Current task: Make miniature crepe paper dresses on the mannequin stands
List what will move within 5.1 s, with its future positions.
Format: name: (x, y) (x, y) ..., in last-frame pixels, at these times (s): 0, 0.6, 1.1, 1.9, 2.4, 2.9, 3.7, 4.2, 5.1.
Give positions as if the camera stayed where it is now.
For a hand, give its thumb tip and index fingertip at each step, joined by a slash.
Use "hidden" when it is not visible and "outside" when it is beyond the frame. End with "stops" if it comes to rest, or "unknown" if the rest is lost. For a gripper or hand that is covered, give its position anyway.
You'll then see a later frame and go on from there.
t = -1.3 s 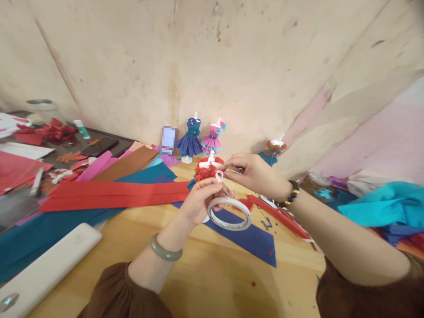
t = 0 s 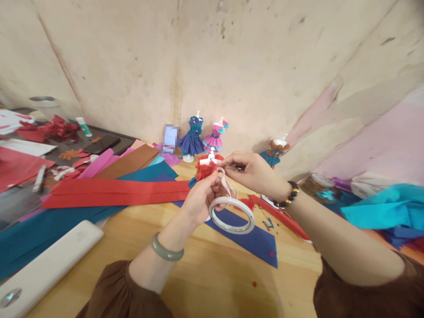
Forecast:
white tape roll: (232, 216) (231, 214) (230, 209) (226, 207) (230, 207) (230, 206) (228, 206) (229, 208) (232, 200)
small black thread snips: (235, 166) (226, 157) (227, 156) (236, 167) (238, 167) (235, 168) (237, 166) (238, 165) (249, 164)
left hand: (218, 168)/(226, 187) (227, 175)/(229, 191) (238, 184)/(239, 193) (237, 182)/(239, 191) (228, 183)/(232, 190) (233, 184)/(236, 191) (234, 185)/(237, 192) (238, 189)/(239, 195) (235, 193)/(232, 203)
right hand: (223, 169)/(220, 172) (218, 165)/(224, 172) (219, 164)/(233, 167) (228, 164)/(255, 166) (223, 162)/(247, 173) (219, 164)/(247, 170) (221, 164)/(246, 167) (226, 160)/(252, 169) (227, 159)/(253, 169)

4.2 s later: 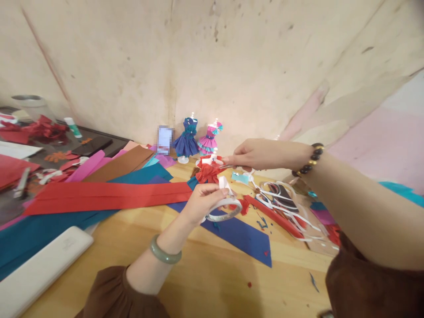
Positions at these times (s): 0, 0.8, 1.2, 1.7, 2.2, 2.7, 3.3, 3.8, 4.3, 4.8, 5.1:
white tape roll: (223, 209) (226, 201) (224, 200) (215, 216) (215, 212) (210, 215) (203, 213) (204, 218) (198, 217) (202, 220) (199, 223)
small black thread snips: (232, 167) (241, 165) (243, 164) (253, 188) hidden hidden hidden hidden (261, 219) stops
mannequin with red and teal dress: (209, 171) (209, 171) (209, 171) (209, 171) (209, 171) (209, 171) (211, 178) (213, 180) (212, 184) stops
left hand: (232, 190)/(234, 196) (229, 195)/(226, 205) (227, 192)/(226, 201) (223, 190)/(220, 199) (220, 187)/(221, 200) (218, 185)/(220, 199) (199, 173)/(205, 181) (204, 176)/(206, 185) (204, 175)/(208, 181) (201, 173)/(207, 178) (203, 181)/(207, 194)
right hand: (220, 162)/(245, 170) (221, 160)/(247, 170) (223, 160)/(246, 171) (242, 184)/(261, 193) (254, 209)/(251, 208) (224, 168)/(221, 170) (224, 166)/(219, 167) (224, 169)/(218, 162) (225, 171)/(217, 164) (232, 160)/(230, 164) (252, 181)/(252, 189)

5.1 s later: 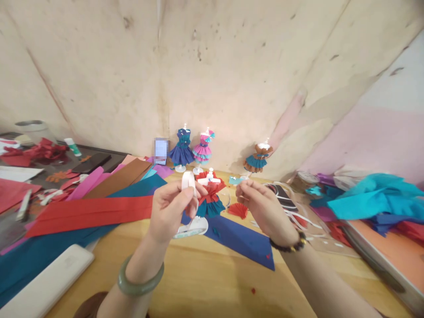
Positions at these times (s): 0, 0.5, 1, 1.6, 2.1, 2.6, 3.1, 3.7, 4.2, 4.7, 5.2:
white tape roll: (191, 230) (235, 280) (307, 269) (273, 272) (290, 256) (298, 251) (286, 252) (292, 259) (273, 241) (247, 219) (245, 217)
left hand: (193, 190)/(198, 202) (241, 214)/(239, 231) (254, 243)/(254, 247) outside outside outside (256, 253)/(263, 250) (251, 237)/(248, 248) (273, 238)/(272, 245) (269, 225)/(259, 229) (269, 231)/(254, 217)
right hand: (242, 186)/(243, 193) (233, 280)/(226, 264) (305, 262)/(295, 261) (271, 279)/(257, 261) (292, 264)/(282, 242) (297, 256)/(291, 234) (292, 276)/(280, 274) (295, 268)/(288, 266) (282, 260)/(287, 254) (266, 267)/(250, 260) (267, 282)/(262, 277)

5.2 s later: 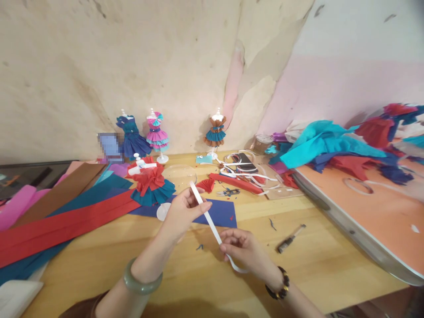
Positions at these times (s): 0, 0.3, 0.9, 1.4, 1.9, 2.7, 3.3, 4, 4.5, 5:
white tape roll: (198, 196) (202, 199) (209, 216) (222, 227) (245, 215) (239, 219) stops
red pleated paper fan: (206, 185) (206, 185) (206, 185) (206, 185) (206, 185) (203, 187) (206, 174) (178, 170) (174, 169) (170, 170)
left hand: (212, 204)/(203, 193) (214, 202)/(205, 196) (210, 200)/(212, 201) (224, 211)/(228, 218) (136, 182)/(131, 169) (114, 164)/(110, 153) (112, 164)/(103, 153) (142, 186)/(123, 150) (152, 185)/(137, 155) (153, 181)/(139, 155)
right hand: (219, 246)/(220, 242) (218, 240)/(221, 242) (227, 248)/(220, 220) (231, 247)/(229, 248) (241, 223)/(245, 230) (210, 192)/(214, 192) (211, 184)/(213, 187) (173, 189)/(176, 191) (167, 186)/(172, 188) (163, 188)/(167, 192)

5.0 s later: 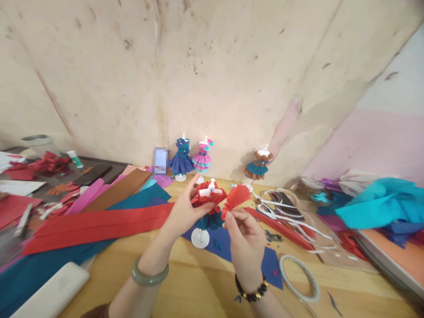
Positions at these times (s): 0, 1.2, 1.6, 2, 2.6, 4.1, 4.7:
mannequin with red and teal dress: (208, 207) (215, 207) (215, 208) (213, 207) (202, 215) (204, 220) (206, 220)
red pleated paper fan: (237, 197) (238, 194) (238, 194) (232, 194) (222, 201) (217, 205) (215, 205)
left hand: (215, 203)/(199, 174) (224, 205)/(216, 197) (223, 207)/(214, 198) (222, 209)/(214, 197) (219, 217)/(209, 188) (219, 216)/(213, 191) (219, 213)/(210, 184)
right hand: (227, 213)/(227, 217) (230, 211)/(230, 213) (230, 209)/(231, 212) (226, 211)/(226, 215) (221, 215)/(220, 220) (218, 218)/(216, 220) (219, 216)/(216, 218)

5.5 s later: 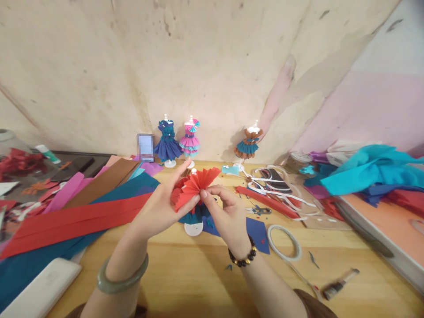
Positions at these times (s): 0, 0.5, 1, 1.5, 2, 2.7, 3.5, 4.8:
mannequin with red and teal dress: (193, 205) (194, 205) (196, 205) (194, 203) (197, 200) (194, 206) (197, 202) (216, 204)
red pleated paper fan: (197, 185) (198, 185) (197, 184) (198, 183) (211, 182) (208, 187) (215, 186) (233, 186)
left hand: (198, 197)/(191, 161) (199, 197)/(190, 160) (198, 194)/(190, 160) (198, 196)/(190, 159) (200, 196)/(186, 155) (201, 205)/(193, 159) (200, 199)/(195, 156) (209, 213)/(203, 170)
right hand: (204, 193)/(202, 200) (202, 191)/(206, 198) (206, 191)/(207, 194) (201, 191)/(207, 194) (204, 191)/(212, 192) (219, 202)/(217, 198) (195, 222)/(200, 195) (221, 213)/(224, 195)

